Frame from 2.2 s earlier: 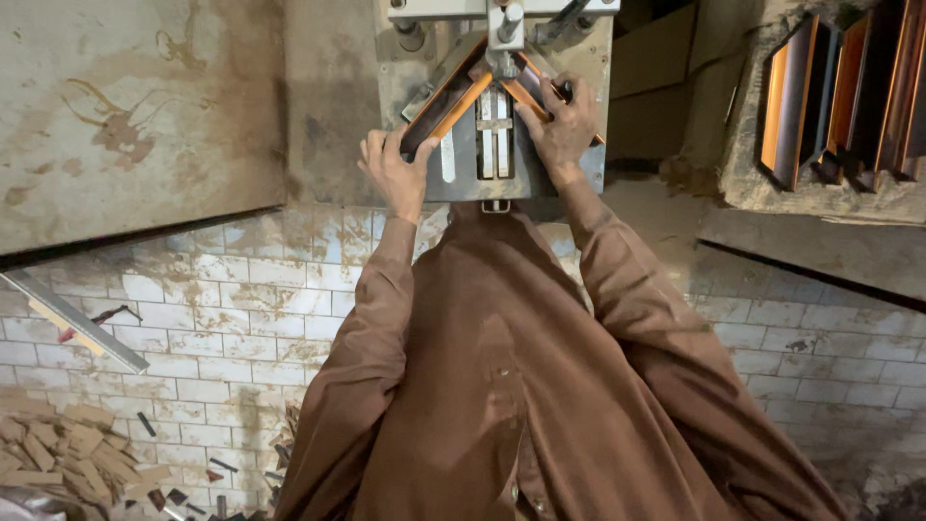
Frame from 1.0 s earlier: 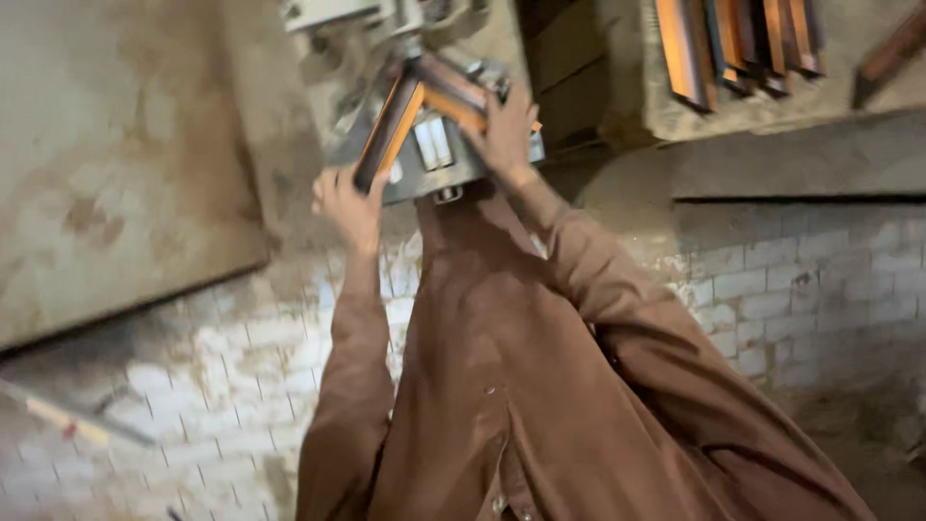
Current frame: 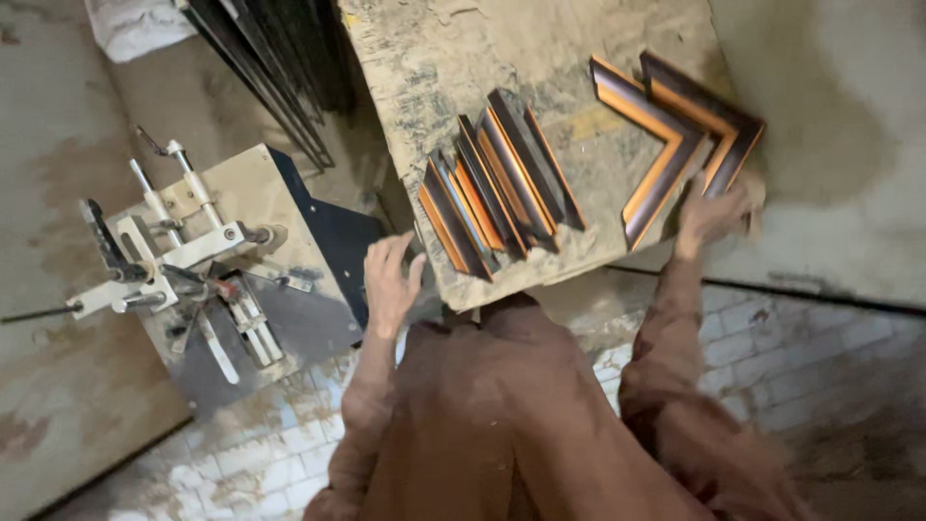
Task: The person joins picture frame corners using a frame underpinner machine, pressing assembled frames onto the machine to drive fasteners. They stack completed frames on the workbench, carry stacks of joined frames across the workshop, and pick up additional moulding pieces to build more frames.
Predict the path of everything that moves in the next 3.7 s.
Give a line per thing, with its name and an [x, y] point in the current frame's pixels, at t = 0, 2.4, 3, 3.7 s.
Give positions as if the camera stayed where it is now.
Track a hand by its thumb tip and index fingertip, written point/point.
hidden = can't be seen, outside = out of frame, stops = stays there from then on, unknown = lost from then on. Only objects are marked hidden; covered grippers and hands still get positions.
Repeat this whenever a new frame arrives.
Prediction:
right hand: [701, 169]/[750, 167] [535, 70]/[556, 51] [529, 52]/[550, 33] [524, 49]/[543, 33]

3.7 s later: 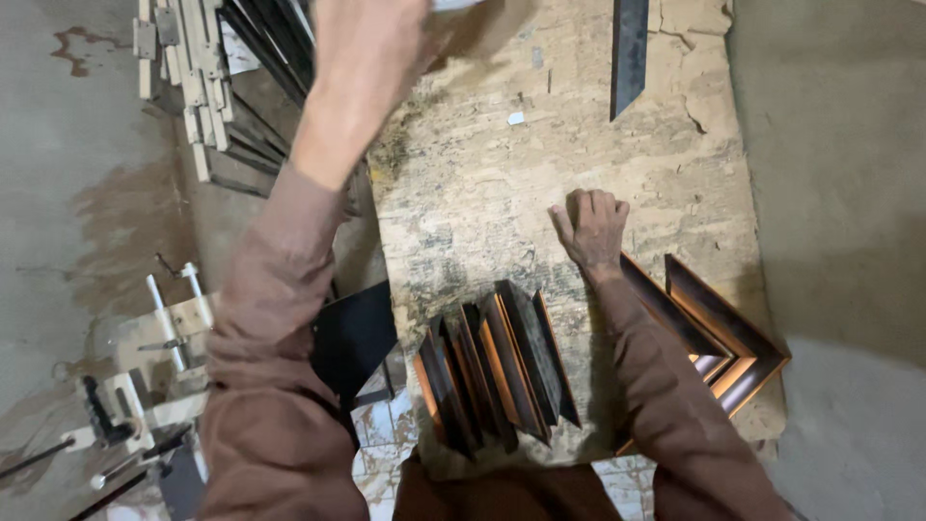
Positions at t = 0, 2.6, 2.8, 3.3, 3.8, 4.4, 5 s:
white cardboard box with red logo: [456, 12] [370, 328] [369, 347] outside outside outside outside
tan paper sheet: hidden [422, 5] [359, 122] outside outside hidden hidden
left hand: [406, 3]/outside [360, 366]/[343, 355] [367, 373]/[356, 359] [345, 496]/[330, 482] outside outside outside
right hand: [553, 210]/[574, 197] outside/[485, 3] [414, 181]/[426, 183] [377, 454]/[350, 461] [391, 517]/[386, 490] outside [392, 506]/[387, 491]

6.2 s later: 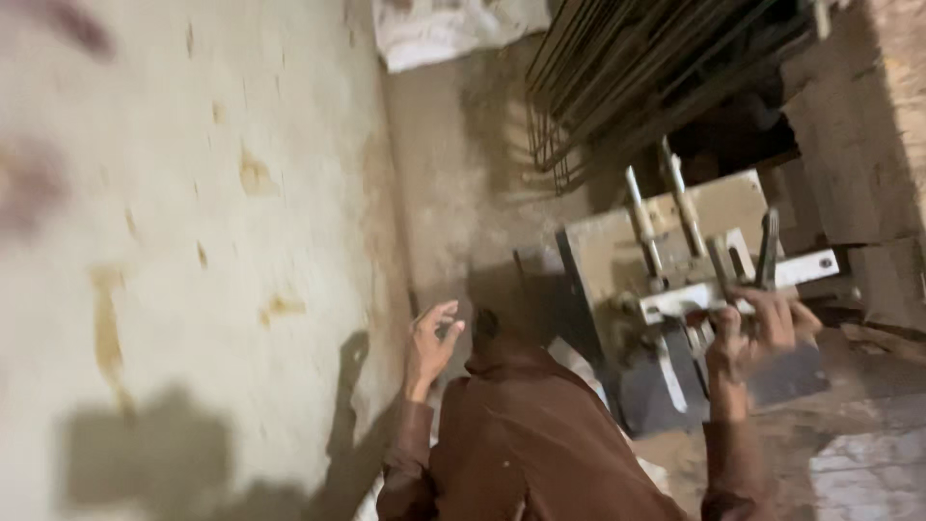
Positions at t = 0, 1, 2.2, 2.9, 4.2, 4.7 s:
left hand: [460, 320]/[453, 300] outside outside outside outside outside
right hand: [726, 311]/[733, 298] [631, 113]/[658, 131] outside outside outside outside

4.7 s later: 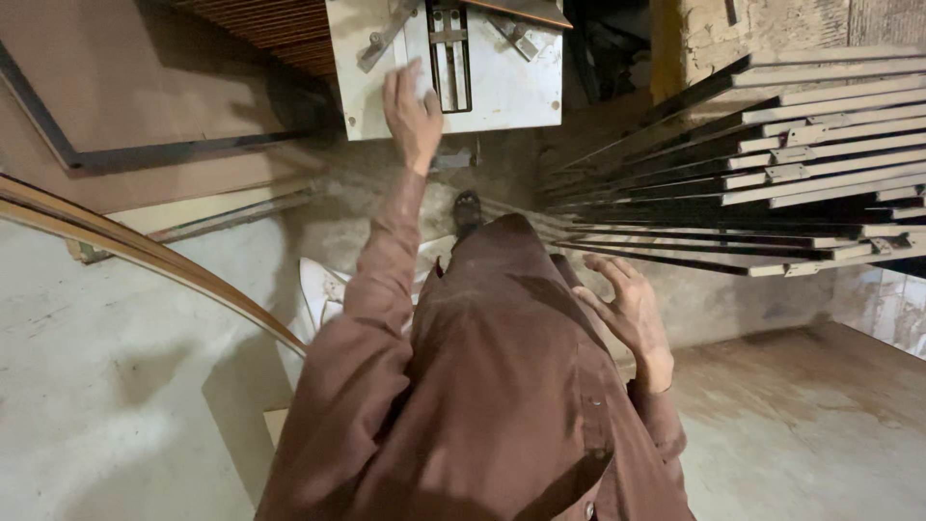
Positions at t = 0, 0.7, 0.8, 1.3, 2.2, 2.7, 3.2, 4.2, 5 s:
left hand: [430, 92]/[418, 58] [721, 323]/[741, 309] [749, 344]/[774, 331] [888, 411]/outside outside outside outside outside outside
right hand: [574, 289]/[588, 260] [686, 360]/[705, 335] [713, 378]/[732, 356] [826, 497]/[849, 492] outside outside outside outside outside

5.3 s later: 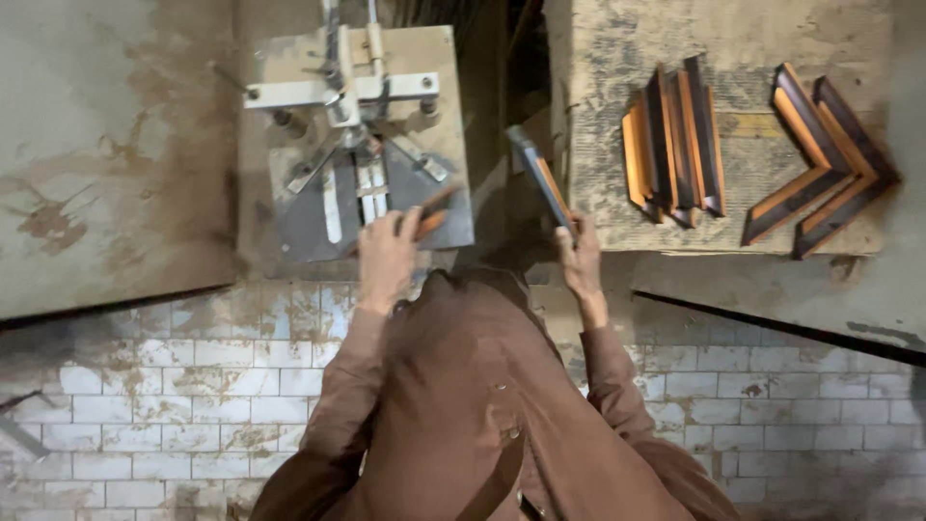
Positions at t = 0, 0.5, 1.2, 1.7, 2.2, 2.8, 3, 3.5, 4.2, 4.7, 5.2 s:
brown and orange mitred moulding piece: [417, 221] [319, 233] [333, 166] [339, 176] [340, 174] [343, 200] [345, 200] [349, 202] [351, 203] [351, 188] [341, 192]
brown and orange mitred moulding piece: [544, 181] [417, 214] [419, 169] [412, 163] [411, 165] [415, 189] [417, 190] [421, 192] [424, 197] [401, 188] [397, 193]
left hand: [417, 240]/[416, 209] [337, 259]/[317, 226] [345, 190]/[342, 158] [354, 194]/[327, 153] [357, 185]/[330, 152] [361, 203]/[333, 173] [364, 201]/[338, 175] [365, 206]/[344, 186] [365, 210]/[345, 193] [346, 206]/[327, 197] [347, 210]/[319, 193]
right hand: [559, 228]/[565, 215] [437, 249]/[436, 228] [424, 198]/[437, 166] [405, 184]/[419, 149] [399, 179]/[414, 148] [409, 203]/[419, 176] [412, 202]/[422, 173] [412, 201]/[429, 174] [411, 204]/[430, 183] [392, 200]/[409, 175] [385, 204]/[409, 179]

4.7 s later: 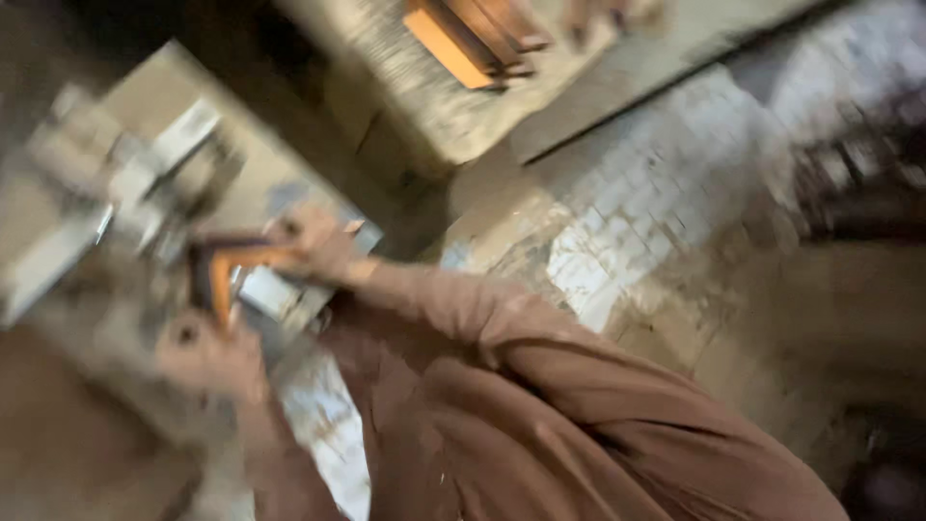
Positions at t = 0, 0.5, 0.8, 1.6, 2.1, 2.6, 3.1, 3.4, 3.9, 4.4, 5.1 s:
brown and orange mitred moulding piece: [211, 289] [206, 303] [205, 304] [212, 288] [195, 287] [203, 294] [203, 296] [208, 298] [201, 299] [247, 315] [412, 96]
brown and orange mitred moulding piece: [260, 247] [262, 255] [259, 251] [272, 243] [263, 221] [263, 221] [258, 223] [267, 223] [257, 222] [297, 255] outside
left hand: [224, 309]/[197, 318] [229, 312]/[184, 322] [229, 310]/[187, 319] [228, 298]/[194, 298] [220, 306]/[156, 310] [230, 327]/[184, 341] [233, 326]/[186, 341] [235, 328]/[190, 342] [227, 327]/[181, 341] [277, 356]/[233, 366] [298, 357]/[268, 361]
right hand: [262, 265]/[256, 229] [260, 275]/[259, 233] [263, 274]/[260, 234] [264, 257]/[273, 222] [258, 239]/[252, 204] [259, 242]/[252, 205] [259, 244]/[254, 207] [260, 244]/[255, 209] [252, 247]/[244, 205] [328, 267]/[310, 230] [566, 9]/outside

